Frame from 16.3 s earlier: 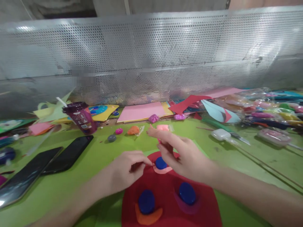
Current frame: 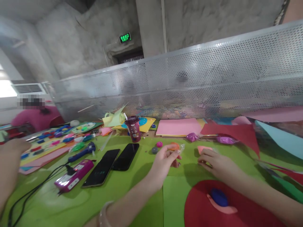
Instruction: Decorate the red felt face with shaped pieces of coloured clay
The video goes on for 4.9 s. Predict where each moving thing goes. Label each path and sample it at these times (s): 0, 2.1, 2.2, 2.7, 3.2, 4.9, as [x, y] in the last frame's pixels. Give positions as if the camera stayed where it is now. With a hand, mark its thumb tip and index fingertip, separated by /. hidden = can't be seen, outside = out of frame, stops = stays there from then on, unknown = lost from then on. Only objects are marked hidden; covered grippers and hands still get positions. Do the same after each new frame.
left hand: [179, 150]/[177, 147] [184, 182]/[191, 175] [184, 179]/[188, 171] [189, 219]/[204, 207] [184, 222]/[186, 205] [184, 219]/[187, 204]
right hand: [200, 159]/[199, 163] [228, 172]/[202, 165] [228, 173]/[200, 166] [228, 172]/[198, 163] [215, 168]/[204, 172] [223, 174]/[202, 172]

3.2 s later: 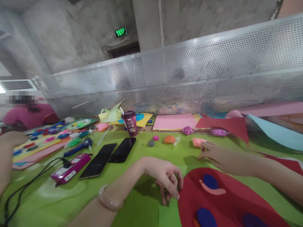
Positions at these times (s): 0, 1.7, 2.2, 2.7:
left hand: [178, 203]/[180, 190] [178, 201]/[181, 189] [178, 196]/[179, 187] [167, 184]/[170, 175]
right hand: [208, 157]/[198, 161] [215, 162]/[196, 161] [218, 162]/[195, 156] [207, 157]/[197, 154]

